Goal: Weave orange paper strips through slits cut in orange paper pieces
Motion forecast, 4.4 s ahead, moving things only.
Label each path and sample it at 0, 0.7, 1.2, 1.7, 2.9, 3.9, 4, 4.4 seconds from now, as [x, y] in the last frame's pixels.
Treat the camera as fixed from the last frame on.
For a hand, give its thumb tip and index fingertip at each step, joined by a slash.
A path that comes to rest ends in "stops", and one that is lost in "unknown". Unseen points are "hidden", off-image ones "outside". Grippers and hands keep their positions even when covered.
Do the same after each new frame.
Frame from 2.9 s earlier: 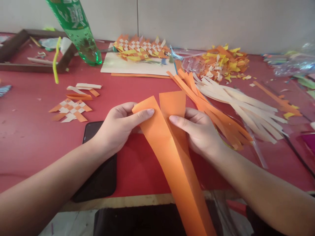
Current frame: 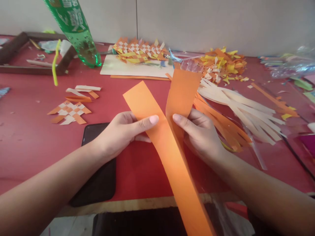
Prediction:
wide orange paper strip: [167, 151] [159, 150] [151, 139] [156, 140] [148, 123] [148, 121] [148, 119] [147, 118]
wide orange paper strip: [179, 138] [180, 144] [171, 139] [175, 137] [174, 121] [175, 119] [176, 117] [173, 115]
left hand: [159, 117]/[164, 118] [152, 112]/[159, 114] [158, 122]/[164, 115] [159, 121]/[165, 119] [161, 126]/[163, 120] [158, 125]/[162, 117] [159, 124]/[163, 118] [159, 131]/[164, 121]
right hand: [172, 115]/[172, 113] [173, 116]/[173, 114] [170, 121]/[170, 124] [172, 117]/[173, 117] [169, 125]/[167, 123] [170, 121]/[168, 118] [172, 119]/[170, 117] [173, 120]/[168, 122]

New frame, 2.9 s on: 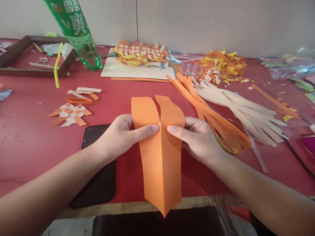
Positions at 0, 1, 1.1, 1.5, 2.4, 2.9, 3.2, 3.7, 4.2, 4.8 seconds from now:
wide orange paper strip: [148, 125] [147, 123] [148, 121] [147, 120] [143, 115] [144, 114] [142, 112] [141, 111] [143, 112] [147, 114]
wide orange paper strip: [173, 123] [175, 121] [176, 119] [173, 117] [171, 113] [174, 107] [170, 103] [178, 101] [179, 102] [183, 120]
left hand: [160, 128]/[163, 122] [157, 127]/[162, 119] [158, 126]/[162, 120] [158, 133]/[163, 123] [160, 136]/[164, 125] [162, 139]/[166, 127] [162, 135]/[162, 124] [158, 131]/[161, 122] [167, 143]/[163, 144] [154, 123]/[157, 132]
right hand: [169, 127]/[167, 125] [170, 123]/[168, 120] [171, 121]/[170, 119] [172, 122]/[168, 124] [170, 125]/[167, 123] [173, 120]/[169, 119] [171, 122]/[169, 123] [176, 119]/[174, 120] [178, 116]/[177, 119] [199, 142]/[192, 136]

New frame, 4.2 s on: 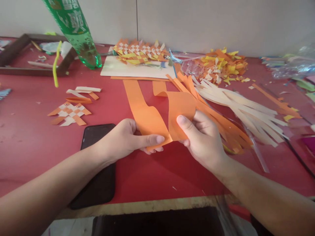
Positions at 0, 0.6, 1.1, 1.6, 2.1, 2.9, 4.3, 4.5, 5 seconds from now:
wide orange paper strip: [180, 101] [184, 120] [163, 125] [185, 113] [197, 124] [209, 99] [227, 115] [226, 116] [225, 116]
left hand: [167, 143]/[163, 144] [155, 123]/[157, 131] [125, 93]/[123, 91] [146, 113]/[140, 114] [156, 130]/[151, 127] [156, 125]/[152, 124] [164, 136]/[159, 127] [164, 134]/[161, 129] [164, 132]/[159, 132]
right hand: [179, 116]/[177, 118] [200, 142]/[194, 136] [206, 145]/[202, 152] unknown

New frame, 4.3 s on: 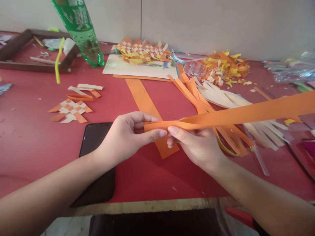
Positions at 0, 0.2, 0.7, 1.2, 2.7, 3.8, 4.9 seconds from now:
wide orange paper strip: [231, 116] [230, 117] [229, 117] [231, 118] [222, 89] [217, 92] [209, 89]
left hand: [166, 136]/[161, 126] [166, 134]/[163, 129] [166, 132]/[161, 132] [163, 128]/[146, 119] [166, 140]/[160, 143] [167, 139]/[165, 138] [166, 136]/[160, 138]
right hand: [169, 129]/[171, 130] [169, 128]/[172, 130] [169, 127]/[172, 131] [171, 125]/[174, 132] [169, 131]/[173, 138] [169, 135]/[169, 137] [172, 128]/[174, 134]

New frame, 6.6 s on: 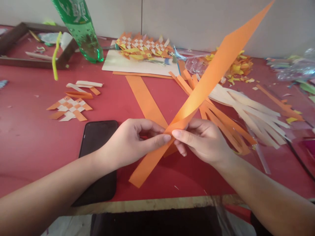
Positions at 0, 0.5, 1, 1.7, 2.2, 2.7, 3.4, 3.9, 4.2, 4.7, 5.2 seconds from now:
wide orange paper strip: [198, 98] [187, 111] [183, 117] [174, 130] [173, 130] [166, 141] [160, 146] [156, 152] [155, 154] [147, 164] [146, 166]
left hand: [170, 137]/[166, 139] [169, 136]/[165, 143] [169, 138]/[162, 144] [170, 140]/[168, 145] [168, 140]/[165, 148] [168, 140]/[157, 151] [167, 138]/[158, 148] [166, 137]/[158, 147] [167, 137]/[157, 148] [167, 136]/[160, 145] [170, 137]/[163, 144]
right hand: [173, 131]/[175, 138] [176, 128]/[180, 135] [177, 126]/[182, 132] [175, 128]/[179, 135] [172, 132]/[175, 139] [175, 128]/[177, 133] [173, 130]/[176, 137] [172, 134]/[173, 138] [172, 130]/[175, 136] [171, 130]/[175, 136] [173, 129]/[181, 137]

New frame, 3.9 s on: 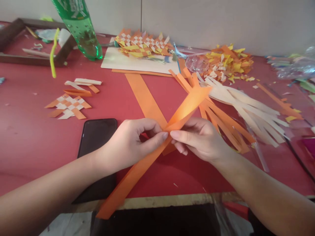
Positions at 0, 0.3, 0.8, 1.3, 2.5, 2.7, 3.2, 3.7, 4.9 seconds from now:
wide orange paper strip: [156, 150] [154, 152] [146, 162] [145, 164] [137, 177] [135, 175] [183, 157] [186, 159] [189, 172]
left hand: [165, 135]/[158, 145] [166, 135]/[156, 146] [167, 134]/[159, 143] [169, 135]/[162, 142] [166, 134]/[158, 142] [165, 127]/[155, 137] [165, 123]/[161, 123] [163, 122]/[156, 123] [171, 137]/[166, 139]
right hand: [171, 132]/[172, 136] [171, 128]/[174, 134] [171, 128]/[175, 134] [172, 128]/[180, 135] [178, 118]/[185, 126] [201, 101]/[202, 109] [173, 125]/[172, 127] [171, 128]/[172, 128] [171, 134]/[175, 136]

